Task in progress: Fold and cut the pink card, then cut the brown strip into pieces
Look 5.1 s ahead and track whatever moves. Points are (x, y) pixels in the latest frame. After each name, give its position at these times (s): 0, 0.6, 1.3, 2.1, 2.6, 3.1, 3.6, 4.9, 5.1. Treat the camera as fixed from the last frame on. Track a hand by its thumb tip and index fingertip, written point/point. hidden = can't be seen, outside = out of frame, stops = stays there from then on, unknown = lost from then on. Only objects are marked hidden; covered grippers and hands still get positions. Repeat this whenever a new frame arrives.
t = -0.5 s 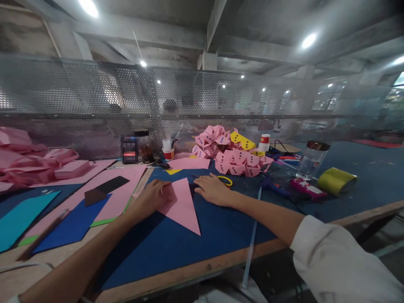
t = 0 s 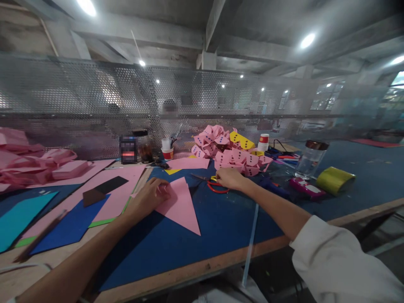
folded pink card triangle: (178, 205) (173, 201) (175, 210) (178, 215) (187, 216) stops
scissors with red and yellow handles: (211, 181) (213, 181) (208, 169) (211, 169) (218, 169) (219, 160) (218, 164) (213, 159) (217, 162)
left hand: (168, 193)/(168, 185) (158, 185)/(160, 182) (163, 191)/(166, 191) (178, 188)/(178, 183) (215, 189)/(215, 182) (199, 168)/(196, 171) (199, 166)/(201, 172) (197, 171)/(199, 178) (203, 175)/(204, 183)
right hand: (218, 179)/(218, 179) (219, 179)/(219, 178) (209, 172)/(211, 172) (206, 170)/(210, 169) (204, 169)/(207, 172) (214, 158)/(216, 163) (212, 163)/(214, 164) (206, 163)/(200, 170) (213, 157)/(203, 163)

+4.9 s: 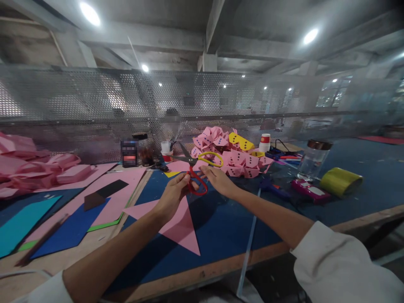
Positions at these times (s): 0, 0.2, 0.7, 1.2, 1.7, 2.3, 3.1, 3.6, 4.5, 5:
folded pink card triangle: (177, 223) (177, 223) (177, 223) (177, 223) (174, 221) (174, 219) (139, 181) (145, 186) (157, 196) (162, 205)
scissors with red and yellow handles: (195, 166) (201, 168) (204, 171) (211, 164) (209, 165) (213, 174) (219, 167) (218, 169) (214, 185) (213, 197)
left hand: (193, 175)/(195, 181) (198, 178)/(200, 186) (201, 182)/(203, 190) (198, 191)/(200, 183) (166, 218)/(165, 200) (167, 212)/(162, 197) (124, 189)/(120, 183) unknown
right hand: (202, 166)/(197, 173) (210, 160)/(201, 166) (205, 164)/(203, 173) (212, 156)/(210, 165) (209, 159)/(211, 169) (210, 169)/(212, 179) (219, 160)/(218, 169) (217, 163)/(217, 171) (210, 185)/(218, 191) (210, 196)/(221, 198)

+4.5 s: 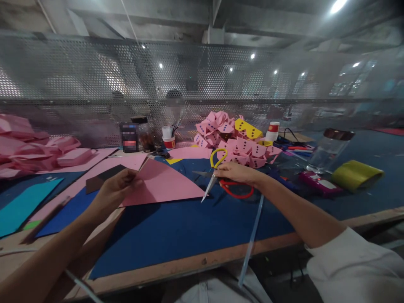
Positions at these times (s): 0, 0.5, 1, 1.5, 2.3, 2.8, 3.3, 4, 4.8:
folded pink card triangle: (157, 183) (162, 193) (159, 186) (172, 198) (173, 189) (173, 191) (171, 192) (167, 189) (166, 191)
scissors with red and yellow handles: (218, 174) (216, 186) (217, 188) (217, 192) stops
left hand: (145, 183)/(142, 177) (144, 184)/(141, 182) (147, 182)/(144, 175) (163, 215)/(172, 188) (172, 202)/(176, 185) (175, 196)/(185, 185) (175, 195)/(185, 185) (181, 196)/(192, 186) (183, 197)/(193, 187)
right hand: (213, 174)/(221, 181) (213, 186)/(224, 188) (213, 191)/(225, 192) stops

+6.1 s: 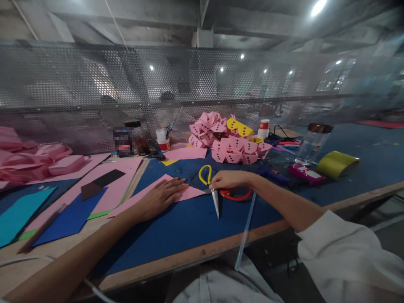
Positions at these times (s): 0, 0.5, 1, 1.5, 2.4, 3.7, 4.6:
folded pink card triangle: (164, 190) (164, 190) (163, 188) (171, 191) hidden (172, 191) (172, 192)
left hand: (180, 196)/(189, 186) (180, 196)/(189, 186) (181, 194)/(189, 185) (167, 196)/(175, 180) unknown

